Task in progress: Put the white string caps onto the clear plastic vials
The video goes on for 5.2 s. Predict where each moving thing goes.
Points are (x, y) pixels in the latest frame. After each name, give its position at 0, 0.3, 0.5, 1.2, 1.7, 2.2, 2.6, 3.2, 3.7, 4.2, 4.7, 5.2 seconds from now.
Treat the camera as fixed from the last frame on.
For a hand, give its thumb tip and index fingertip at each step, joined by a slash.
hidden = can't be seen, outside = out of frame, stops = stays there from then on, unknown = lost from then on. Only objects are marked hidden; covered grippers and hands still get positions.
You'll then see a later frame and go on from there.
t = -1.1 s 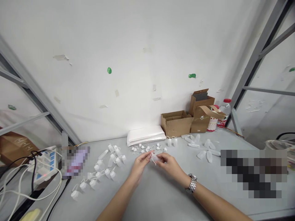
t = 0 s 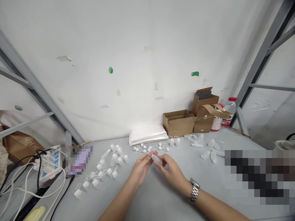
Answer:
clear plastic vial: (156, 159) (156, 160) (155, 160) (157, 159) (153, 159) (156, 161) (155, 159) (154, 159) (155, 160) (162, 150) (158, 155) (157, 156)
white plastic string loop: (150, 154) (150, 155) (149, 155) (148, 156) (149, 153) (150, 150) (151, 148) (150, 148) (152, 148) (159, 143) (155, 145) hidden
left hand: (151, 154)/(154, 152) (151, 154)/(156, 153) (151, 154)/(156, 154) (152, 156)/(156, 154) (150, 153)/(153, 153) (154, 156)/(158, 154) (150, 153)/(157, 152) (150, 152)/(157, 153) (154, 157)/(159, 154) (145, 151)/(145, 146) (145, 152)/(146, 150) (152, 154)/(152, 152)
right hand: (156, 163)/(156, 161) (156, 165)/(155, 162) (156, 162)/(154, 167) (157, 161)/(156, 162) (155, 161)/(152, 164) (157, 161)/(155, 167) (158, 159)/(154, 166) (156, 161)/(153, 166) (158, 160)/(156, 169) (163, 152)/(160, 157) (159, 156)/(158, 161) (157, 160)/(160, 159)

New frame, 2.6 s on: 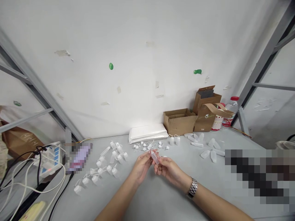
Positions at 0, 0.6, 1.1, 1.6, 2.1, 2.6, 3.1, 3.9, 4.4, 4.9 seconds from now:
clear plastic vial: (155, 158) (154, 158) (155, 158) (162, 148) (158, 153) (157, 155) (157, 157) (155, 156) stops
white plastic string loop: (151, 146) (150, 147) (152, 147) (160, 142) (155, 143) hidden hidden hidden hidden hidden
left hand: (150, 151)/(157, 150) (150, 151)/(157, 152) (154, 155)/(159, 153) (145, 150)/(145, 144) (144, 150)/(146, 148) (152, 153)/(152, 150) (151, 153)/(152, 152) (152, 153)/(153, 151) (150, 152)/(152, 151) (150, 152)/(151, 150)
right hand: (158, 157)/(154, 164) (156, 159)/(153, 164) (158, 158)/(156, 167) (163, 150)/(160, 155) (159, 155)/(157, 159) (157, 159)/(160, 158) (160, 160)/(158, 158) (158, 155)/(158, 160) (156, 158)/(156, 156) (158, 157)/(156, 157)

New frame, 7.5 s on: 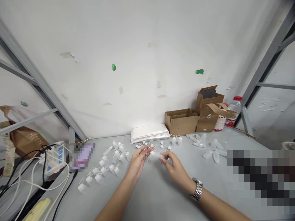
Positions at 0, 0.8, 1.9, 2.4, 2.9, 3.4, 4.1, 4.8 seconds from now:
clear plastic vial: (158, 155) (157, 156) (158, 157) (182, 148) stops
clear plastic vial: (200, 145) (200, 145) (200, 145) (200, 145) (200, 145) (201, 146) (156, 153) (158, 156)
white plastic cap: (152, 153) (152, 154) (154, 155) (182, 146) stops
white plastic string loop: (147, 153) (147, 153) (154, 147) hidden hidden hidden hidden hidden
left hand: (147, 148)/(149, 146) (147, 148)/(149, 147) (151, 150)/(152, 146) (151, 155)/(149, 150) (154, 158)/(153, 151) (153, 156)/(153, 155) (148, 154)/(150, 152) (149, 152)/(147, 147)
right hand: (162, 158)/(161, 159) (161, 160)/(161, 160) (161, 159)/(160, 156) (180, 150)/(184, 154) (200, 144)/(201, 143) (201, 146)/(202, 147) (158, 155)/(158, 153) (163, 158)/(160, 156)

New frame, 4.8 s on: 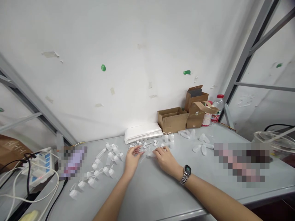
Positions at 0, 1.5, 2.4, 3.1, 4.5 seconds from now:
white plastic string loop: (141, 152) (146, 153) (146, 150) stops
left hand: (143, 151)/(141, 146) (144, 150)/(147, 149) (145, 150)/(148, 147) (146, 150)/(147, 144) (146, 150)/(149, 149)
right hand: (157, 155)/(153, 154) (152, 159)/(151, 155) (149, 157)/(149, 160) (152, 155)/(149, 162) (151, 154)/(150, 159)

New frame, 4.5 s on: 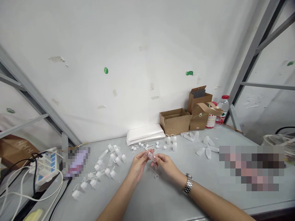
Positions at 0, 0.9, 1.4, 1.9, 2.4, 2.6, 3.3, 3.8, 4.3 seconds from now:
clear plastic vial: (152, 158) (151, 158) (152, 158) (152, 159) (151, 156) (152, 157) (168, 139) (167, 141) (159, 153)
white plastic cap: hidden hidden hidden hidden hidden hidden (161, 156) (161, 155) (152, 151)
white plastic string loop: (149, 152) (148, 153) (147, 151) (146, 149) (145, 146) (146, 149) (164, 129) (163, 134) hidden
left hand: (148, 152)/(151, 151) (148, 151)/(152, 152) (148, 152)/(152, 151) (149, 153)/(152, 150) (147, 150)/(153, 149) (149, 152)/(152, 150) (148, 155)/(149, 148) (163, 156)/(164, 154) (152, 152)/(152, 149)
right hand: (153, 156)/(152, 162) (150, 160)/(150, 163) (150, 159)/(152, 165) (151, 158)/(152, 163) (154, 157)/(151, 164) (153, 157)/(151, 164) (169, 140)/(165, 142) (167, 142)/(164, 144) (158, 155)/(158, 152)

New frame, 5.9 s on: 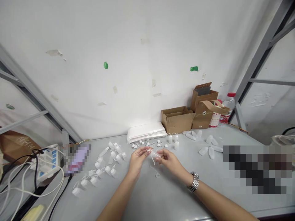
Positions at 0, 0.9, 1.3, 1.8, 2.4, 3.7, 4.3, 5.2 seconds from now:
clear plastic vial: (156, 155) (157, 150) (155, 152) (155, 153) (156, 155) (187, 146) (182, 145) hidden
clear plastic vial: (204, 150) (204, 150) (204, 150) (204, 150) (204, 150) hidden (203, 150) (171, 151)
white plastic cap: (151, 151) (151, 150) (152, 149) (151, 151) (151, 153) (187, 143) (182, 143) hidden
white plastic string loop: (153, 159) (155, 145) (148, 146) (147, 149) (147, 151) hidden hidden hidden
white plastic string loop: (157, 174) (157, 174) (157, 174) (157, 174) (157, 174) (156, 170) (150, 156) hidden
left hand: (151, 151)/(150, 148) (152, 153)/(152, 155) (143, 147)/(144, 143) (145, 148)/(147, 144) (147, 149)/(148, 145) (157, 171)/(155, 169) (151, 158)/(149, 154) (148, 151)/(147, 147)
right hand: (156, 156)/(156, 157) (162, 149)/(161, 157) (159, 151)/(160, 157) (158, 153)/(160, 160) (159, 156)/(159, 157) (185, 147)/(190, 151) (201, 146)/(197, 144) (170, 153)/(170, 148)

